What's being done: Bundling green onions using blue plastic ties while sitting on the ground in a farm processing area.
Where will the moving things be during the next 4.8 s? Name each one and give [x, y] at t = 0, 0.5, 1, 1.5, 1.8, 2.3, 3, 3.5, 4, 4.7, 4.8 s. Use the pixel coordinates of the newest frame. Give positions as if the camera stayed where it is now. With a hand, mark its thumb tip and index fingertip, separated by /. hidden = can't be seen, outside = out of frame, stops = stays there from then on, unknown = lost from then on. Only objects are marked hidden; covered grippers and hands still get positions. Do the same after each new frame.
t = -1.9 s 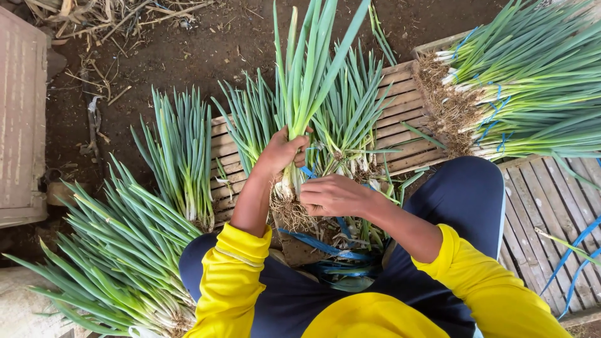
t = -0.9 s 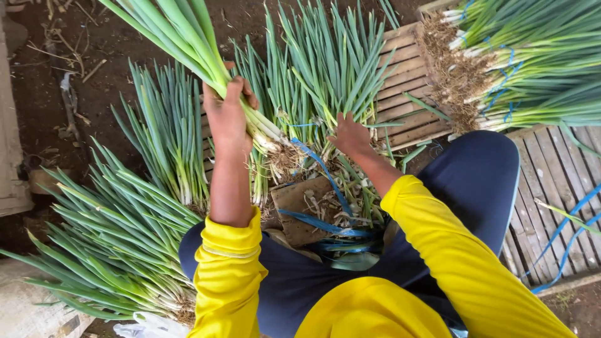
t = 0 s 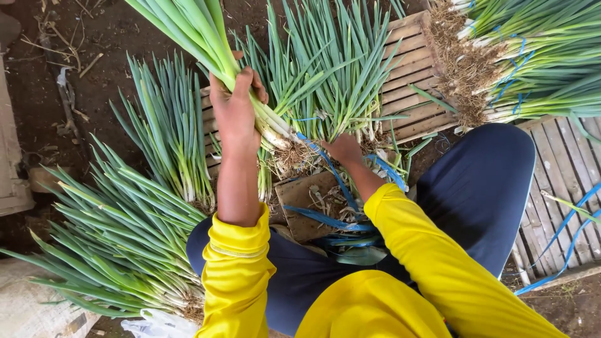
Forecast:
bunch of green onions: [224, 64] [224, 64] [252, 71] [302, 71] [292, 72] [292, 72] [314, 82] [305, 83] [301, 82] [276, 73] [277, 74]
blue plastic tie: [383, 167] [334, 135] [346, 119] [344, 139] [385, 171] [372, 142] [384, 157] [388, 169] [387, 171] [392, 176] [390, 176]
green onion clump: hidden [356, 87] [349, 47] [350, 38] [320, 56] hidden hidden hidden hidden hidden hidden
left hand: [251, 73]/[242, 54] [253, 73]/[246, 53] [272, 77]/[270, 64] [324, 97]/[300, 80] [318, 99]/[306, 90] [320, 101]/[306, 95] [336, 116]/[325, 94] [328, 111]/[320, 93] [320, 103]/[310, 86] [297, 90]/[284, 77] [297, 90]/[284, 76]
right hand: [324, 143]/[341, 152] [338, 132]/[344, 127] [336, 102]/[340, 85] [335, 111]/[330, 100] [329, 119]/[328, 108] [334, 101]/[337, 82] [345, 87]/[347, 80] [343, 92]/[341, 91] [333, 109]/[333, 109] [332, 136]/[329, 137] [335, 132]/[331, 131]

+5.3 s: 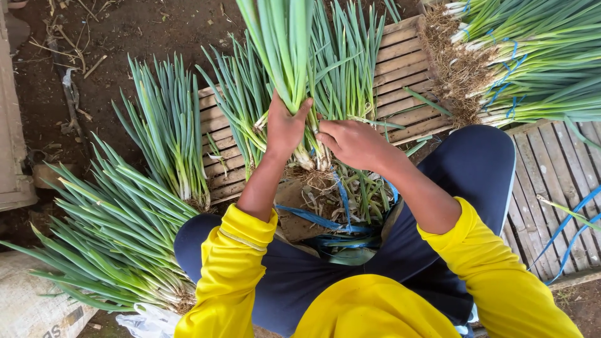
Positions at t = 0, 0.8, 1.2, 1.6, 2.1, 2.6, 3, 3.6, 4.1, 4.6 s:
bunch of green onions: [291, 80] [242, 69] [279, 78] [269, 77] [284, 77] [285, 81] [274, 91] [296, 82] [344, 91] [350, 91]
blue plastic tie: [390, 186] [327, 160] [339, 159] [370, 159] [342, 187] [348, 175] [376, 160] [346, 196] [375, 167] [349, 193]
left hand: [308, 102]/[291, 79] [265, 80]/[245, 58] [298, 91]/[285, 76] [286, 85]/[289, 78] [289, 90]/[295, 86] [295, 97]/[290, 93] [289, 106]/[287, 106] [312, 108]/[298, 103] [347, 133]/[328, 98] [355, 140]/[332, 106]
right hand: [324, 135]/[323, 138] [337, 173]/[349, 183] [306, 145]/[321, 127] [337, 106]/[345, 94] [316, 133]/[315, 115] [318, 122]/[321, 114] [376, 75]/[382, 78] [314, 145]/[311, 132] [326, 108]/[334, 105] [334, 96]/[362, 91]

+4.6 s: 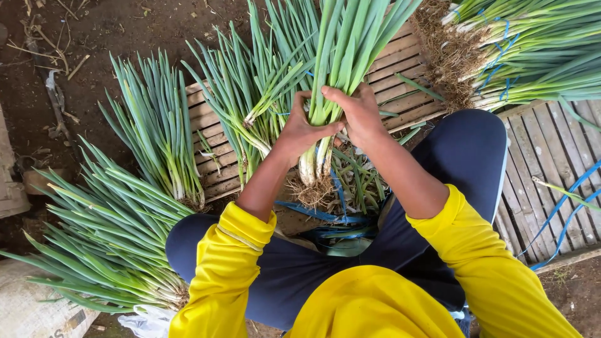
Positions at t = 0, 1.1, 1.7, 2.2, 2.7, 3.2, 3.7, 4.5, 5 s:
bunch of green onions: [333, 80] [248, 55] [252, 49] [257, 65] [261, 60] [277, 65] [271, 61] [279, 61] [296, 65]
blue plastic tie: [338, 183] [368, 158] [368, 159] [368, 161] [354, 155] hidden hidden [366, 168] [363, 160]
green onion clump: hidden [355, 74] [356, 58] [349, 43] [311, 34] hidden hidden hidden hidden
left hand: [341, 129]/[316, 96] [280, 82]/[274, 84] [284, 83]/[279, 85] [286, 84]/[282, 85] [282, 80]/[284, 91] [318, 84]/[285, 90] [295, 102]/[288, 98] [308, 91]/[295, 86] [318, 113]/[315, 103]
right hand: [316, 85]/[345, 79] [375, 103]/[379, 94] [358, 107]/[369, 110] [339, 72]/[359, 69] [309, 95]/[317, 89] [298, 126]/[305, 109] [292, 136]/[299, 114] [311, 136]/[315, 128] [310, 107]/[320, 90]

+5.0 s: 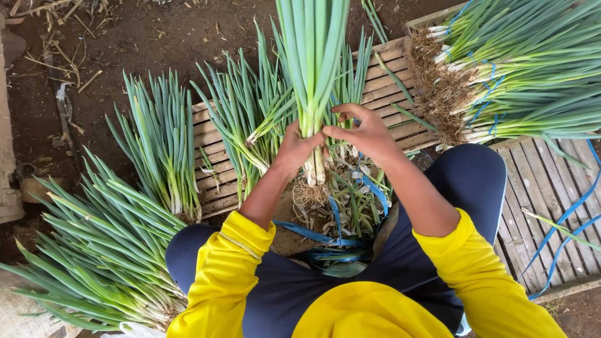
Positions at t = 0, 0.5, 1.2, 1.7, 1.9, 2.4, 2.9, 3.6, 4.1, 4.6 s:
bunch of green onions: [312, 89] [320, 94] [330, 96] [318, 97] [309, 93] [306, 94] [277, 85] [297, 90] [272, 80] [296, 93]
blue plastic tie: [370, 182] [372, 182] [373, 183] [373, 184] [377, 189] [379, 194] [377, 189] [384, 199] [331, 167] [373, 182]
left hand: [328, 134]/[326, 125] [340, 143]/[334, 122] [336, 158]/[334, 129] [321, 120]/[314, 111] [317, 112]/[305, 103] [324, 116]/[298, 105] [294, 94]/[281, 87] [313, 111]/[279, 98] [284, 90]/[282, 86] [304, 125]/[311, 98]
right hand: [323, 129]/[332, 113] [336, 123]/[335, 113] [335, 137]/[338, 132] [332, 146]/[330, 142] [330, 163]/[330, 158] [321, 153]/[324, 144] [342, 172]/[336, 167] [331, 183]/[335, 191] [334, 211]/[342, 220] [341, 129]/[347, 133]

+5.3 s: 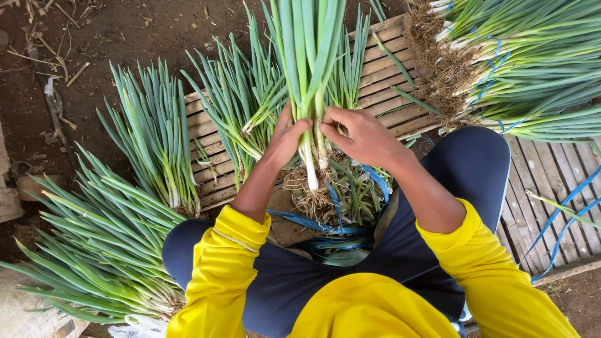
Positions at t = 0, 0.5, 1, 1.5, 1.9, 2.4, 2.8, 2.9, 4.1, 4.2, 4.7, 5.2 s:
bunch of green onions: [306, 89] [293, 86] [287, 83] [306, 87] [299, 87] [290, 85] [282, 86] [284, 86] [274, 78] [278, 77] [292, 82] [283, 83]
blue plastic tie: [371, 173] [358, 153] [372, 176] [370, 172] [365, 168] [368, 172] [372, 176] [375, 178] [381, 188] [384, 199] [370, 178] [357, 158]
left hand: [320, 120]/[299, 93] [308, 116]/[283, 92] [305, 112]/[278, 91] [320, 121]/[294, 93] [312, 115]/[281, 93] [309, 102]/[279, 83] [308, 96]/[269, 88] [309, 99]/[274, 86] [299, 89]/[257, 84] [302, 94]/[263, 84] [326, 99]/[283, 88] [305, 113]/[292, 89]
right hand: [327, 124]/[330, 132] [341, 113]/[341, 125] [329, 146]/[322, 146] [322, 116]/[332, 114] [331, 119]/[331, 124] [322, 131]/[327, 145] [318, 136]/[325, 149] [315, 139]/[322, 151] [309, 143]/[316, 116] [304, 148]/[314, 118] [311, 135]/[317, 115] [325, 113]/[325, 99]

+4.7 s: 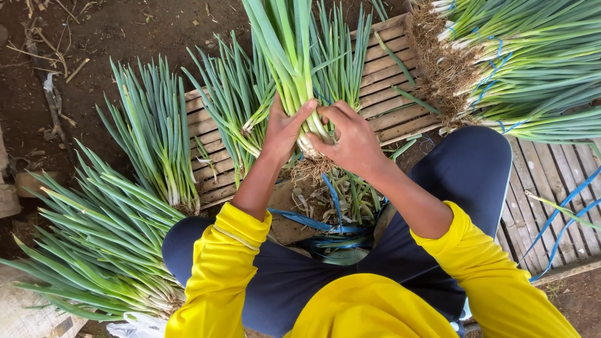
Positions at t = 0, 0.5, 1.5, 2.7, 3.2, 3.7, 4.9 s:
bunch of green onions: [294, 80] [285, 81] [372, 86] [308, 82] [335, 85] stops
blue plastic tie: [372, 177] [359, 157] [372, 173] [370, 162] [372, 166] [374, 167] [368, 166]
left hand: [328, 97]/[285, 86] [307, 111]/[294, 87] [353, 153]/[327, 125] [329, 129]/[305, 116] [349, 145]/[332, 123] [356, 141]/[328, 124] [345, 139]/[323, 111]
right hand: [313, 133]/[319, 113] [327, 111]/[327, 98] [339, 88]/[356, 99] [367, 103]/[356, 94] [349, 88]/[354, 83] [342, 92]/[349, 90] [330, 114]/[325, 111]

